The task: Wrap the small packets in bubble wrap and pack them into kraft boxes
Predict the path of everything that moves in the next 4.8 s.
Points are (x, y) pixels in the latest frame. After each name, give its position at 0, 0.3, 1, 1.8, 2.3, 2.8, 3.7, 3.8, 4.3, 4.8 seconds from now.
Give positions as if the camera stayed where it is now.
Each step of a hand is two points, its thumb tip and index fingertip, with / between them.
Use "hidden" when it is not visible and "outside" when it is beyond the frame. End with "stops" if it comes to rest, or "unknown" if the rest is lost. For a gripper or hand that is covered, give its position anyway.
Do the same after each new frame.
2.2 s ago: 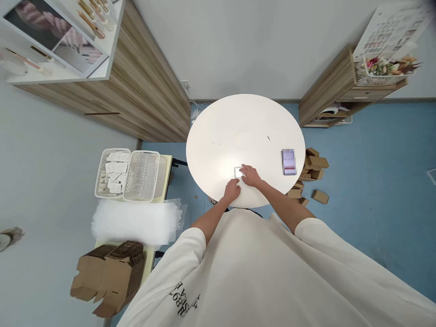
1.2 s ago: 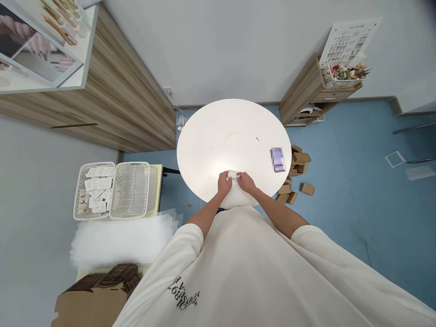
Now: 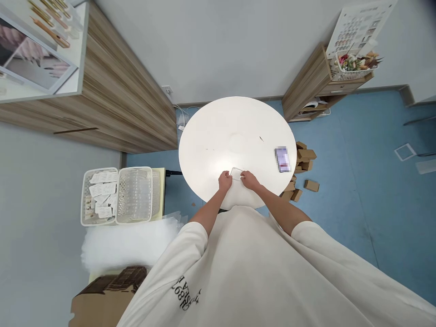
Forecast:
left hand: (231, 177)/(230, 172) (232, 180)/(232, 173) (231, 173)/(231, 170) (232, 174)/(231, 171) (231, 174)/(231, 173) (232, 178)/(228, 173) (232, 166)/(231, 166) (232, 166)/(231, 166) (232, 176)/(230, 170) (233, 177)/(231, 171)
right hand: (243, 178)/(241, 176) (242, 177)/(240, 174) (241, 173)/(236, 173) (241, 171)/(236, 173) (239, 172)/(236, 174) (241, 178)/(236, 175) (240, 168)/(235, 168) (240, 169)/(235, 168) (240, 159)/(238, 155) (246, 171)/(242, 167)

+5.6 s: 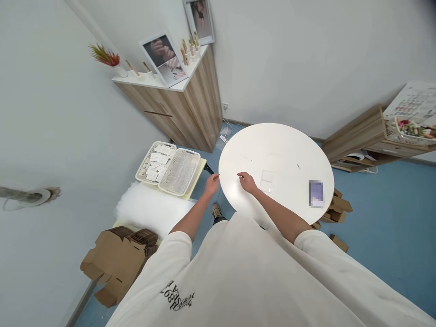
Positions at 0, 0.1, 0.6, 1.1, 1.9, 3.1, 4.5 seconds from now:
small white card of press-on nails: hidden hidden hidden hidden (170, 146) (270, 186) (266, 185)
left hand: (220, 179)/(220, 175) (211, 177)/(212, 173) (167, 162)/(170, 158) (167, 155)/(165, 151) (164, 150)/(163, 145) (259, 191)/(260, 184) (263, 178)/(260, 171)
right hand: (242, 177)/(237, 175) (232, 176)/(227, 174) (193, 170)/(189, 168) (188, 167)/(185, 166) (185, 162)/(183, 161) (274, 188)/(276, 191) (275, 174)/(272, 175)

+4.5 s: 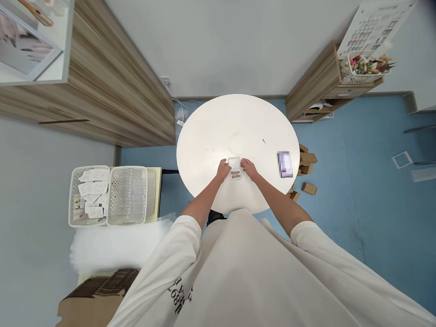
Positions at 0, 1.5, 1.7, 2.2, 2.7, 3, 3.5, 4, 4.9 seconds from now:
clear hinged plastic case: (235, 169) (235, 172) (235, 172) (232, 170) (213, 167) stops
small white card of press-on nails: (236, 174) (235, 172) (235, 172) (232, 170) (213, 167) stops
left hand: (230, 169)/(226, 160) (231, 195)/(235, 180) (232, 196)/(236, 180) (230, 194)/(233, 178) (212, 189)/(213, 174) (209, 192)/(211, 177) (202, 205)/(203, 190) (198, 234)/(196, 220) (160, 265)/(160, 250)
right hand: (241, 161)/(240, 161) (243, 190)/(238, 176) (242, 190)/(237, 176) (239, 189)/(235, 175) (219, 186)/(216, 171) (217, 190)/(219, 173) (224, 204)/(225, 190) (223, 220)/(222, 211) (173, 250)/(173, 240)

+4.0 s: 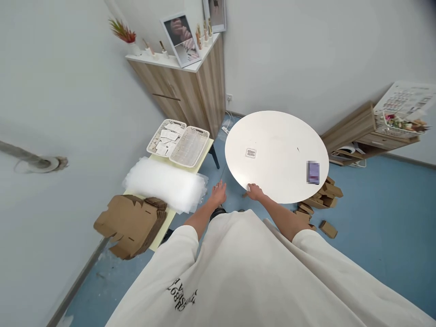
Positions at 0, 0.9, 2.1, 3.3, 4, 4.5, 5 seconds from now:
bubble wrap sheet: (166, 183) (166, 183) (161, 182) (199, 169) (266, 167) (264, 163) (270, 157)
left hand: (225, 194)/(226, 184) (187, 205)/(190, 196) (183, 203)/(189, 196) (213, 178)/(213, 165) (262, 181)/(262, 175) (261, 183)/(261, 178) (258, 173)/(261, 170)
right hand: (248, 192)/(248, 187) (200, 199)/(201, 195) (192, 181)/(193, 181) (229, 161)/(231, 163) unknown

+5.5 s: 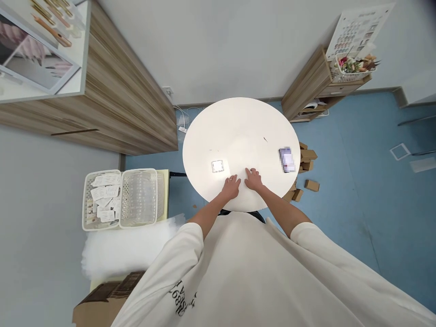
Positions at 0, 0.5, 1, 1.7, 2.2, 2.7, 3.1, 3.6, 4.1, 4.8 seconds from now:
clear hinged plastic case: (217, 166) (217, 166) (220, 166) (249, 177) (251, 177) (250, 177) (249, 177) (253, 177) (250, 178) hidden
small white card of press-on nails: (217, 166) (217, 166) (220, 166) (249, 177) (251, 177) (250, 177) hidden hidden hidden hidden
left hand: (236, 189)/(241, 180) (226, 177)/(228, 168) (219, 173)/(219, 162) (249, 184)/(250, 172) (250, 184)/(250, 173) (240, 172)/(240, 168) (251, 184)/(255, 181) (247, 183)/(252, 176) (249, 184)/(249, 178) (245, 173)/(244, 173)
right hand: (246, 179)/(247, 168) (246, 186)/(243, 173) (243, 185)/(242, 169) (260, 191)/(257, 185) (263, 192)/(260, 189) (257, 175)/(255, 175) (257, 172)/(255, 173) (259, 178)/(254, 174) (254, 182)/(250, 179) (251, 172)/(249, 171)

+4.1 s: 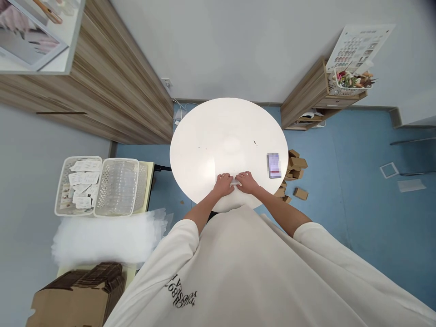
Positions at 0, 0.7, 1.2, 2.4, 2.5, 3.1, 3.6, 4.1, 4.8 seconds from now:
left hand: (232, 186)/(233, 180) (230, 175)/(229, 175) (230, 181)/(232, 170) (227, 174)/(230, 167) (227, 174)/(230, 166) (231, 176)/(232, 166) (232, 177)/(238, 167) (231, 175)/(235, 162) (219, 174)/(214, 170)
right hand: (238, 185)/(235, 182) (236, 175)/(235, 173) (236, 179)/(236, 169) (240, 174)/(240, 164) (242, 172)/(244, 164) (242, 173)/(247, 171) (242, 174)/(244, 173) (236, 175)/(236, 169) (232, 174)/(233, 165)

